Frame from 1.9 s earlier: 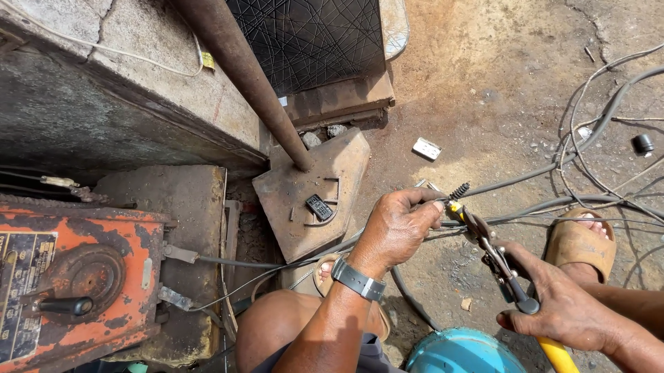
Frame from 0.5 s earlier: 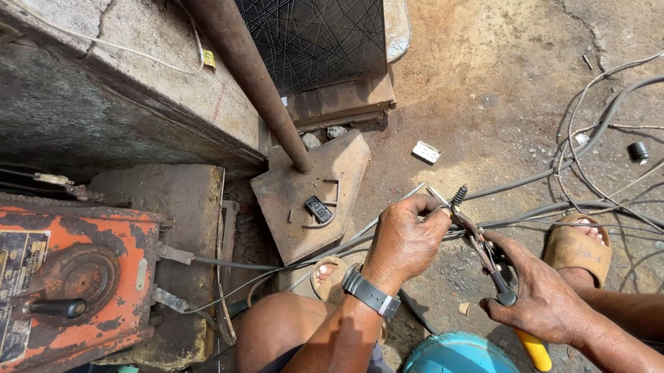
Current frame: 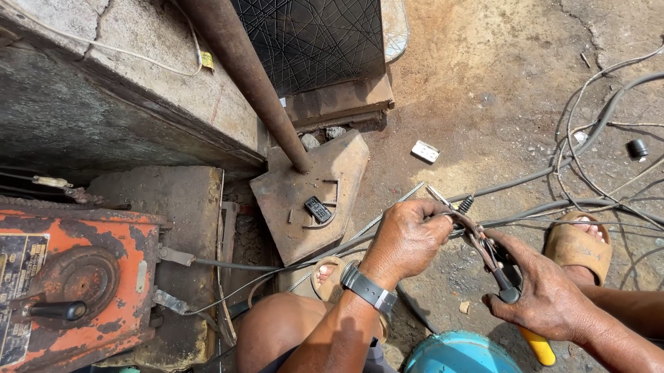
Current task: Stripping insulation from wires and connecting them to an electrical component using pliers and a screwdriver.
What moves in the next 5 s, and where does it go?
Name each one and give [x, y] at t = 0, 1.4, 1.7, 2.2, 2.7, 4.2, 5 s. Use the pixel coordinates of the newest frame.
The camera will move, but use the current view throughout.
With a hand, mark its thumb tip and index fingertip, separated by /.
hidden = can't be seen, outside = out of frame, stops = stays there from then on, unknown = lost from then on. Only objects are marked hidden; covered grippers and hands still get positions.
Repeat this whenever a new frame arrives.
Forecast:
yellow-handled metal snips: [494, 264] [466, 284] [491, 234] [486, 288] [462, 269] stops
brass contact piece with short wire: hidden [425, 203] [431, 204] [441, 207] [459, 214] [444, 200] [461, 194]
left hand: [446, 222]/[452, 225] [426, 209]/[432, 199] [439, 213]/[443, 197] [443, 218]/[448, 195] [463, 231]/[468, 205] [414, 172]/[449, 180] [446, 179]/[471, 184]
right hand: [492, 305]/[484, 232] [456, 297]/[474, 278] [479, 261]/[488, 208] [468, 306]/[483, 260] [491, 216]/[487, 208] [494, 225]/[487, 216] [462, 230]/[471, 236]

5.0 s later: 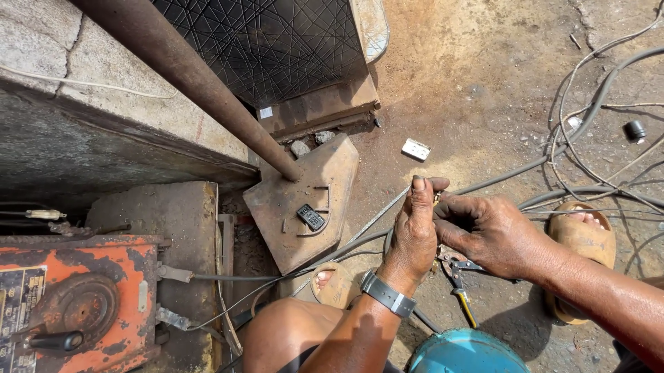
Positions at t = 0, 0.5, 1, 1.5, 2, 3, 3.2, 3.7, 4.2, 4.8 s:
brass contact piece with short wire: [437, 197] [448, 219] [452, 207] [451, 201] [450, 195] [471, 205] [460, 214] [445, 209] [433, 206] [389, 207]
thin black two-core cord: hidden hidden hidden hidden [414, 190] [426, 190] [423, 206] hidden hidden hidden
left hand: [417, 185]/[447, 186] [436, 208]/[435, 210] [445, 208]/[445, 210] [441, 184]/[449, 187] [405, 170]/[413, 176] [357, 167]/[361, 169] [409, 182]/[413, 167] [441, 193]/[447, 200] [452, 215]/[447, 203] [395, 210]/[394, 208]
right hand: [441, 232]/[450, 238] [461, 220]/[459, 210] [468, 223]/[476, 210] [457, 203]/[462, 184] [480, 178]/[481, 169] [495, 179]/[491, 181] [471, 192]/[468, 194] [466, 194]/[465, 186] [466, 191]/[461, 188] [458, 286]/[464, 282]

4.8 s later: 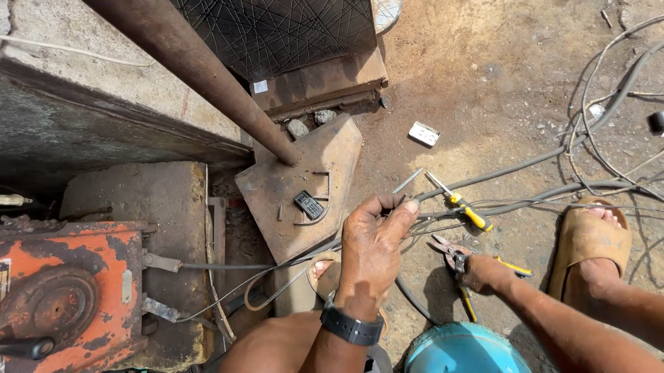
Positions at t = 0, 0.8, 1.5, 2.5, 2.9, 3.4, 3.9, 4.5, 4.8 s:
yellow-handled metal snips: [459, 262] [513, 223] [518, 176] [521, 166] [561, 162] [553, 170] [490, 169] [481, 268] [469, 255]
brass contact piece with short wire: [405, 202] [451, 202] [480, 223] [476, 224] [516, 212] [514, 232] [466, 202] [330, 150] [358, 182]
thin black two-core cord: hidden hidden hidden hidden [425, 240] [414, 254] stops
left hand: [413, 207]/[410, 203] [456, 213]/[453, 206] [483, 214]/[482, 216] [468, 190]/[473, 191] [391, 229]/[395, 220] [379, 229]/[383, 223] [470, 208]/[465, 194] [341, 162]/[347, 150] [362, 190]/[361, 172]
right hand: [463, 274]/[468, 270] [508, 251]/[506, 253] [495, 224]/[499, 232] [491, 218]/[501, 221] [521, 215]/[525, 216] [526, 228]/[526, 231] [459, 203]/[470, 219] [483, 290]/[495, 299] [468, 269]/[483, 274]

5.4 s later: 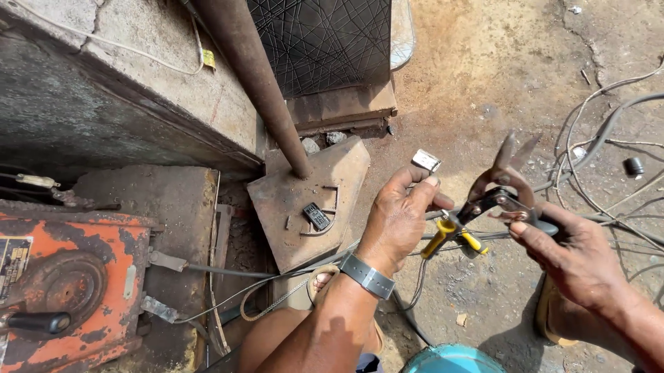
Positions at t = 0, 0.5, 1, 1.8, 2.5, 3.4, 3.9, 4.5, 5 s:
yellow-handled metal snips: [500, 199] [493, 199] [521, 222] [475, 232] [482, 239] [483, 236] stops
brass contact piece with short wire: [428, 175] [462, 176] [462, 165] [462, 171] [449, 170] [445, 181] stops
left hand: [430, 187]/[438, 188] [465, 181]/[466, 182] [465, 179]/[465, 173] [458, 183]/[463, 185] [447, 180]/[446, 178] [443, 190]/[446, 189] stops
right hand: [518, 236]/[515, 229] [507, 205]/[481, 192] [519, 253]/[488, 216] [466, 255]/[469, 242] [472, 278]/[473, 215] [475, 273]/[479, 205] [478, 270]/[478, 202] stops

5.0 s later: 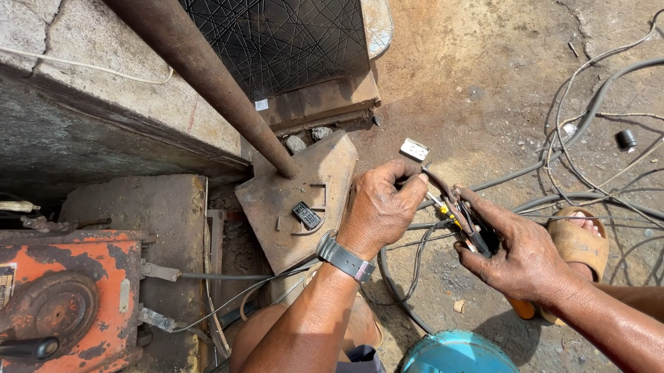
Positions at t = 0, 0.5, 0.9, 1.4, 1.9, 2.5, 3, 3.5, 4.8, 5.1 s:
yellow-handled metal snips: [466, 223] [471, 227] [471, 222] [510, 198] [491, 276] [486, 287] stops
brass contact piece with short wire: [421, 170] [431, 171] [431, 168] [430, 171] [434, 197] [454, 233] [444, 232] [455, 234] [435, 230] [366, 214]
left hand: [419, 180]/[421, 183] [425, 183]/[429, 182] [425, 177]/[431, 184] [417, 176]/[428, 172] [432, 205]/[434, 198] [447, 244]/[449, 240] [441, 244]/[445, 236] [443, 242]/[447, 238] [423, 238]/[424, 233] [361, 213]/[361, 207]
right hand: [469, 256]/[464, 191] [466, 262]/[464, 198] [469, 258]/[468, 194] [507, 212]/[494, 199] [474, 284]/[494, 279] [476, 251]/[462, 214] [504, 225]/[500, 221] [480, 226]/[482, 258] [459, 219]/[461, 245] [400, 224]/[413, 240]

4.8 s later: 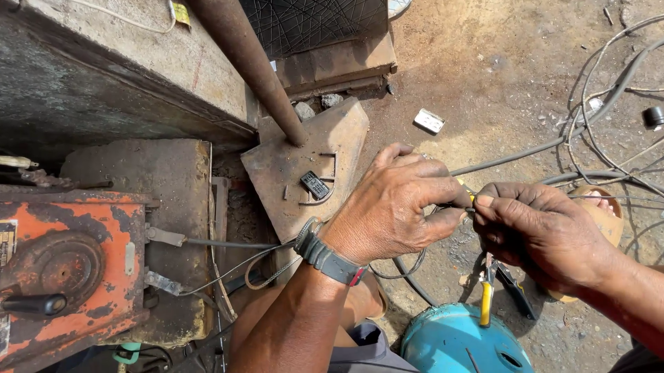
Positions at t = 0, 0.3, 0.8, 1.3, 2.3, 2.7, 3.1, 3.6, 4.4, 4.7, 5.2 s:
yellow-handled metal snips: [493, 268] [493, 268] [493, 268] [493, 268] [493, 268] [493, 268] [493, 268] [487, 277] [560, 184] [488, 205] [471, 203]
brass contact piece with short wire: [465, 209] [395, 188] [341, 181] [385, 172] hidden hidden hidden hidden hidden hidden hidden
thin black two-core cord: [418, 261] [418, 261] [424, 217] [410, 175] outside outside [538, 124] [381, 98] [408, 141] [466, 131] [442, 124]
left hand: [455, 215]/[457, 210] [390, 187]/[390, 181] [343, 196]/[331, 179] [389, 182]/[378, 175] [531, 149]/[532, 151] [534, 174]/[535, 164] [461, 145]/[452, 146] [376, 157]/[382, 158] [422, 134]/[421, 152] [446, 144]/[442, 151] [427, 149]/[422, 159]
right hand: [488, 200]/[489, 227] [418, 205]/[429, 222] [390, 226]/[390, 229] [424, 191]/[428, 198] [613, 156]/[598, 162] [610, 148]/[593, 151] [492, 215]/[497, 221] [466, 298]/[502, 278] [596, 239]/[568, 180] [492, 265]/[487, 185] [475, 256]/[469, 177]

